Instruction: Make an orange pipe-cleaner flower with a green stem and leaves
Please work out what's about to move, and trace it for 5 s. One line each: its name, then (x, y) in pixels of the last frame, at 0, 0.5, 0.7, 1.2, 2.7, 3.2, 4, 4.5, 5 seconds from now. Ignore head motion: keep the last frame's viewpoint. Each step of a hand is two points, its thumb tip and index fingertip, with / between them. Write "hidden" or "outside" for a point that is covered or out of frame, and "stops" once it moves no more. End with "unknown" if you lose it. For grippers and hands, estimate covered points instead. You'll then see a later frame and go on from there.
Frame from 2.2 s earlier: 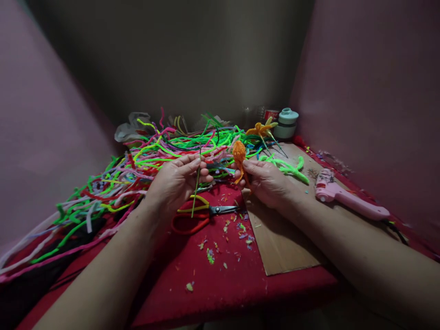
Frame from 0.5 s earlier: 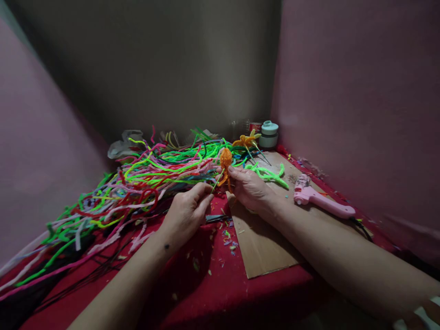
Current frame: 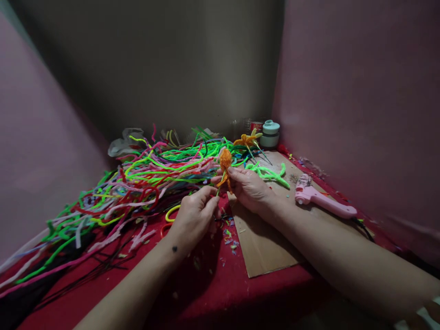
orange pipe-cleaner flower bud: (225, 161) (223, 163) (223, 164) (222, 166) (220, 170) (219, 166) (216, 163) (187, 125) (202, 169)
thin green stem wire: (217, 193) (218, 208) (220, 213) (222, 217) (220, 214) (225, 218) (229, 210) hidden hidden
left hand: (221, 198)/(223, 201) (228, 197)/(226, 208) (230, 196)/(227, 205) (233, 199)/(231, 211) (221, 186)/(218, 187) (225, 181)/(227, 180) (228, 179)/(228, 175) (198, 144)/(199, 155) (207, 181)/(204, 183)
right hand: (226, 168)/(221, 174) (224, 169)/(219, 174) (224, 171)/(219, 176) (223, 171)/(220, 177) (219, 180)/(220, 181) (222, 177)/(222, 179) (227, 178)/(231, 187) (237, 174)/(240, 178) (257, 207)/(248, 190)

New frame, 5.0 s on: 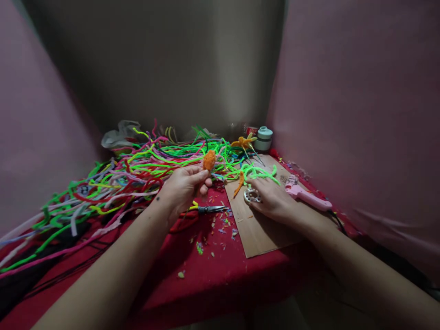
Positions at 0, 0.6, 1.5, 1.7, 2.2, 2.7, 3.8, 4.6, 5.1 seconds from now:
orange pipe-cleaner flower bud: (209, 162) (212, 166) (206, 168) (203, 167) (218, 171) (221, 172) (225, 174) (227, 173) (231, 171)
small white perforated thread spool: (252, 196) (235, 192) (221, 196) (227, 195) hidden hidden (230, 197) stops
left hand: (213, 173)/(210, 175) (216, 179)/(223, 178) (209, 181)/(214, 182) (207, 180)/(212, 179) (221, 184)/(216, 188) (224, 185)/(217, 188) (223, 185)/(219, 192) (224, 187)/(221, 195) (220, 190)/(226, 177)
right hand: (252, 201)/(245, 186) (239, 200)/(230, 173) (221, 194)/(216, 195) (226, 189)/(226, 193) (222, 186)/(223, 190) (220, 185)/(221, 191) (220, 189)/(219, 183) (220, 189)/(219, 183) (225, 183)/(226, 181)

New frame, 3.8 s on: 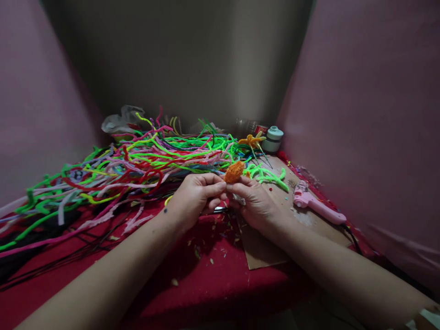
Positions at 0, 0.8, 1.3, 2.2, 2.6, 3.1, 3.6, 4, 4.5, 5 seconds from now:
orange pipe-cleaner flower bud: (234, 172) (237, 172) (240, 170) (242, 167) (244, 164) (241, 166) (241, 168) (244, 167) (243, 166) (237, 168)
thin green stem wire: hidden hidden hidden hidden (214, 204) hidden hidden hidden (206, 221) hidden
left hand: (231, 185)/(226, 192) (232, 187)/(228, 196) (226, 189)/(234, 177) (229, 181)/(233, 179) (231, 183)/(233, 181) (229, 184)/(232, 178) (227, 183)/(231, 181) (236, 181)/(236, 180) (232, 182)/(235, 184) (227, 186)/(232, 188)
right hand: (226, 189)/(226, 182) (228, 189)/(226, 182) (232, 183)/(233, 181) (232, 181)/(230, 176) (235, 178)/(229, 174) (232, 180)/(230, 175) (231, 180)/(230, 176) (238, 181)/(231, 174) (234, 180)/(227, 176) (229, 183)/(227, 179)

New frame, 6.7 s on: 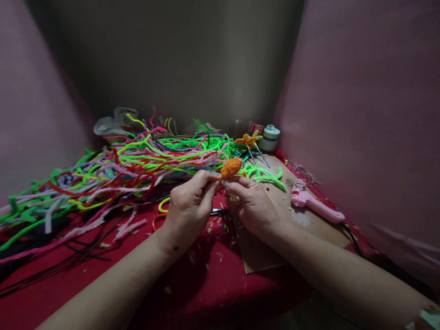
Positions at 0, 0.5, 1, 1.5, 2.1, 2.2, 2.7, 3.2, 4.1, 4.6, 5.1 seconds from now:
orange pipe-cleaner flower bud: (231, 169) (230, 167) (233, 169) (232, 167) (236, 168) (235, 168) (232, 164) (237, 167) (238, 167) (234, 171) (222, 159)
small white perforated thread spool: (233, 198) (233, 196) (235, 195) (235, 198) (236, 195) (237, 196) (236, 196) (237, 196) (238, 197) (232, 197) (227, 190)
left hand: (216, 185)/(221, 185) (223, 181)/(219, 188) (226, 189)/(225, 190) (222, 186)/(224, 193) (227, 186)/(223, 200) (227, 192)/(224, 197) (226, 185)/(220, 197) (229, 185)/(227, 200) (230, 189)/(229, 197) (221, 192)/(218, 192) (210, 178)/(212, 183)
right hand: (223, 183)/(220, 179) (222, 184)/(219, 181) (226, 183)/(227, 177) (224, 187)/(223, 180) (227, 185)/(228, 178) (226, 185)/(227, 178) (226, 187)/(221, 177) (228, 187)/(226, 179) (228, 185)/(227, 180) (223, 184)/(225, 179) (213, 179)/(210, 174)

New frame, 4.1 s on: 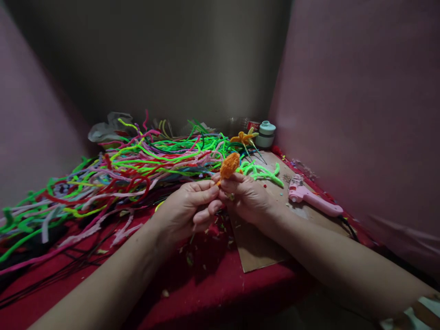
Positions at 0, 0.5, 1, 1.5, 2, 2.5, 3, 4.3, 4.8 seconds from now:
orange pipe-cleaner flower bud: (230, 166) (228, 170) (214, 158) (219, 162) (220, 163) (220, 161) stops
thin green stem wire: (193, 235) (189, 233) (185, 231) (181, 229) hidden hidden hidden (186, 234) (187, 233)
small white perforated thread spool: (231, 196) (226, 196) (220, 190) stops
left hand: (223, 189)/(222, 197) (216, 193)/(214, 192) (202, 179)/(206, 184) (213, 181)/(212, 189) (208, 184)/(209, 191) (213, 182)/(205, 195) (214, 181)/(217, 190) (211, 184)/(213, 193) (212, 183)/(216, 194)
right hand: (220, 185)/(220, 179) (216, 184)/(219, 178) (205, 180)/(202, 175) (211, 180)/(203, 175) (210, 180)/(206, 173) (211, 179)/(202, 172) (213, 177)/(204, 174) (212, 178)/(202, 175) (211, 179)/(211, 186)

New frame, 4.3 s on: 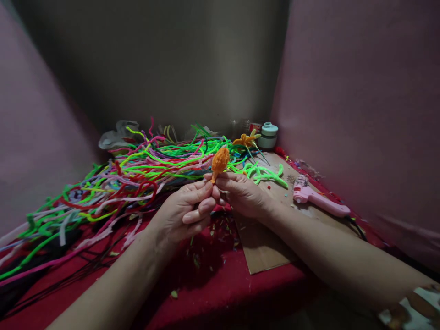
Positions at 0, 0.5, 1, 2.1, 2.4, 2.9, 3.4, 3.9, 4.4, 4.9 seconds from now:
thin green stem wire: (192, 236) (194, 234) (201, 215) (203, 215) (203, 217) (202, 217) hidden hidden hidden hidden
small white perforated thread spool: (223, 196) (224, 195) (226, 188) (227, 187) (227, 187) (228, 186) (226, 193) stops
left hand: (215, 187)/(218, 195) (216, 186)/(220, 197) (221, 188)/(221, 195) (222, 196)/(220, 197) (222, 201)/(216, 201) (227, 196)/(220, 188) (217, 193)/(211, 188) (212, 187)/(212, 190) (218, 183)/(216, 191) (217, 190)/(216, 193)
right hand: (216, 181)/(206, 178) (215, 182)/(215, 189) (218, 180)/(213, 178) (221, 175)/(216, 176) (221, 176)/(215, 176) (221, 175)/(216, 175) (218, 181)/(215, 182) (215, 181)/(209, 182) (216, 181)/(207, 177) (215, 181)/(211, 179)

